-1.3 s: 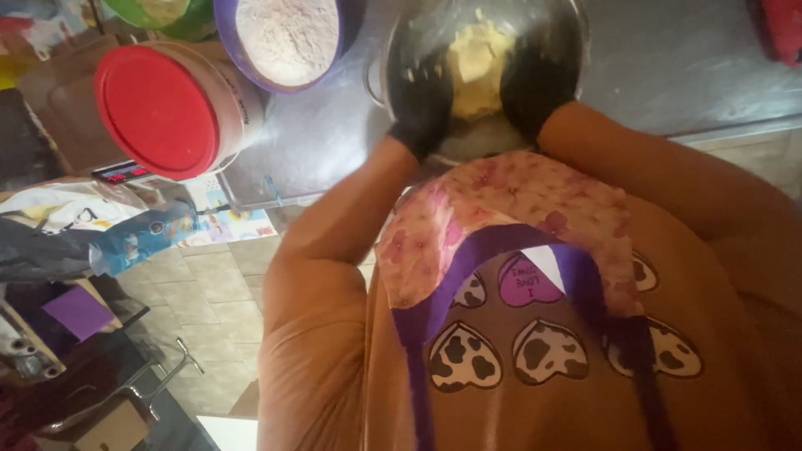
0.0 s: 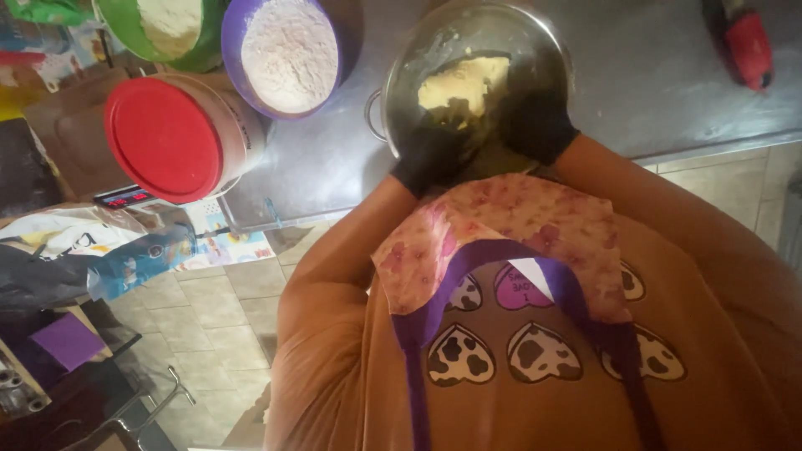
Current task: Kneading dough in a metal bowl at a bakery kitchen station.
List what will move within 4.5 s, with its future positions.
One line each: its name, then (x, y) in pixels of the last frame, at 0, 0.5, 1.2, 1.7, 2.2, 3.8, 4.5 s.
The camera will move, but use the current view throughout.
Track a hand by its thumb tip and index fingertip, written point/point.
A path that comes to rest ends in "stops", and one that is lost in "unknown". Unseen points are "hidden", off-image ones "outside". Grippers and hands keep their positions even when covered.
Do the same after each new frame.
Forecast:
yellow dough: (464, 88) (457, 84) (470, 118) (466, 118) (465, 117) (457, 92) (455, 76)
left hand: (475, 141)/(484, 115) (463, 136)/(469, 113) (441, 67)/(442, 55) (448, 61)/(453, 48) (444, 56)/(451, 42) (467, 160)/(459, 121) (458, 109)/(456, 83)
right hand: (532, 74)/(525, 71) (474, 113)/(474, 99) (467, 87)/(469, 34) (454, 81)/(455, 22) unknown

